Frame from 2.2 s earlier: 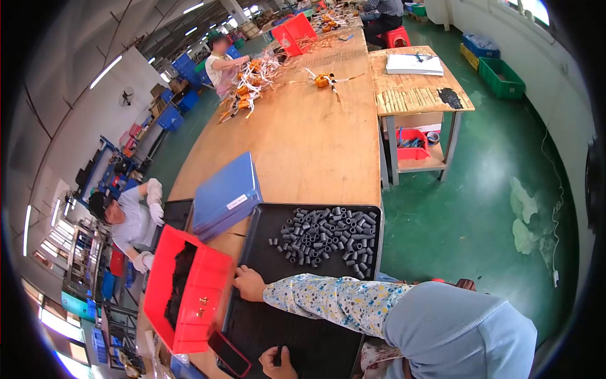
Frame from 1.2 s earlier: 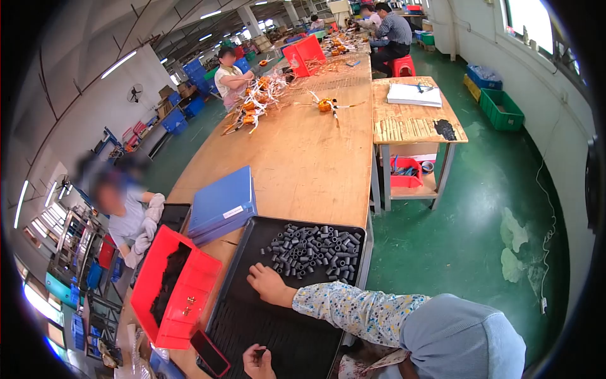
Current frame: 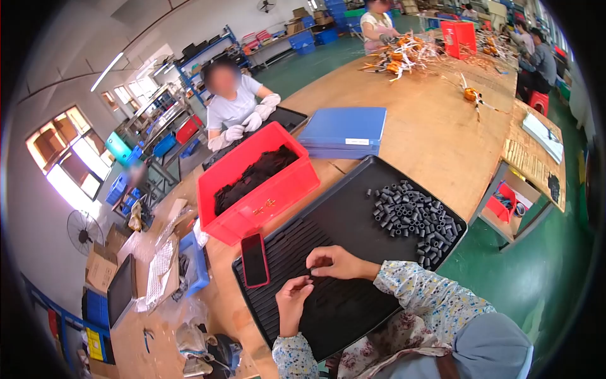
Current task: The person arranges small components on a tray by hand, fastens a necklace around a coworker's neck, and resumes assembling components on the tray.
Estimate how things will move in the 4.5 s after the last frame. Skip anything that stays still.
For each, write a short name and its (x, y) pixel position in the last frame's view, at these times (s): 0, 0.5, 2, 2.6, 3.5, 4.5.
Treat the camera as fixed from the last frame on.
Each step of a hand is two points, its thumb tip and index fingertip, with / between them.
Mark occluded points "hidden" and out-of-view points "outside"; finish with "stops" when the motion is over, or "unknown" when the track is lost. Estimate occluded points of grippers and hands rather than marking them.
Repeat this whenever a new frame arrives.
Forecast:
left hand: (309, 285)/(307, 277) (314, 287)/(312, 282) (320, 286)/(318, 280) (311, 289)/(309, 282) (358, 324)/(353, 324) (363, 328)/(356, 326)
right hand: (314, 275)/(310, 269) (316, 280)/(316, 276) (308, 213)/(308, 210) (364, 221)/(362, 217) (373, 316)/(375, 312) (371, 318)/(370, 313)

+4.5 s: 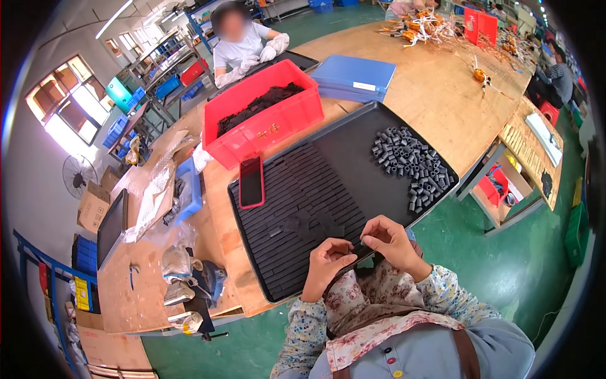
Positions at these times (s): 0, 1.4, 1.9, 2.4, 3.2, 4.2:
large black tray: (338, 196) (338, 197) (334, 199) (323, 215) (328, 209) (328, 209)
small flat black piece: hidden hidden hidden hidden (287, 249) (347, 277)
left hand: (355, 252)/(347, 250) (342, 277)/(340, 269) (337, 275)/(333, 275) (312, 292)/(304, 291) (281, 243)/(281, 240) (354, 281)/(350, 276)
right hand: (364, 241)/(363, 235) (415, 199)/(415, 193) (446, 167)/(447, 165) (439, 200)/(443, 189) (398, 238)/(389, 235) (357, 267)/(357, 263)

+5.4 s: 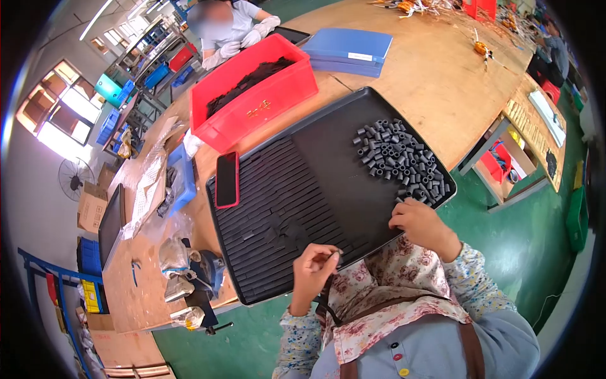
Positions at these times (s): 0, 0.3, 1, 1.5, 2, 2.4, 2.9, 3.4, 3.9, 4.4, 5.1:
small dark gray tube: hidden hidden hidden hidden (360, 247) (355, 252) (355, 221) hidden hidden hidden hidden
small flat black piece: (338, 254) (355, 251) (355, 252) (353, 248) (354, 251) (353, 255) hidden hidden hidden hidden hidden
small dark gray tube: hidden hidden hidden hidden hidden hidden hidden hidden (368, 222) (352, 244) (354, 228)
small flat black piece: hidden hidden hidden hidden hidden hidden hidden (298, 236) (354, 241) (350, 250) hidden
left hand: (335, 253)/(332, 253) (355, 250)/(350, 246) (351, 251)/(351, 241) (350, 250)/(349, 239) (352, 252)/(351, 243) (354, 258)/(353, 253) (317, 248)/(310, 237) (299, 241)/(299, 240) (350, 244)/(347, 235) (353, 254)/(347, 250) (295, 238)/(286, 226)
right hand: (399, 228)/(392, 226) (398, 230)/(397, 229) (374, 244)/(358, 238) (370, 235)/(369, 230) (363, 245)/(362, 235) (355, 247)/(357, 243) (362, 221)/(363, 217) (393, 220)/(382, 213) (371, 221)/(372, 217) (354, 239)/(354, 237) (356, 224)/(355, 220)

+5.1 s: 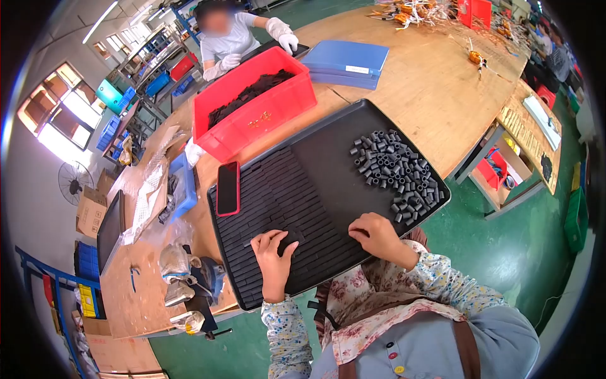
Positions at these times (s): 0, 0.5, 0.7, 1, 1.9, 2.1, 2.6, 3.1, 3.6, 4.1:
small dark gray tube: hidden hidden (385, 218) (349, 237) (351, 226) (347, 231) hidden hidden hidden hidden
small flat black piece: hidden (326, 241) (346, 241) (346, 247) hidden hidden hidden hidden hidden hidden
small flat black piece: hidden hidden hidden hidden hidden hidden (337, 235) (344, 241) stops
left hand: (294, 244)/(286, 233) (329, 243)/(323, 243) (350, 244)/(344, 239) (350, 251)/(346, 246) (300, 245)/(294, 235) (298, 245)/(293, 239) (339, 237)/(334, 237) (344, 241)/(342, 232) (348, 245)/(344, 234) (350, 249)/(345, 240)
right hand: (353, 231)/(353, 227) (391, 218)/(390, 207) (389, 222)/(384, 212) (353, 239)/(353, 233) (353, 226)/(354, 223) (350, 234)/(348, 226) (392, 225)/(392, 219) (351, 238)/(348, 229) (350, 232)/(350, 228) (350, 231)/(351, 228)

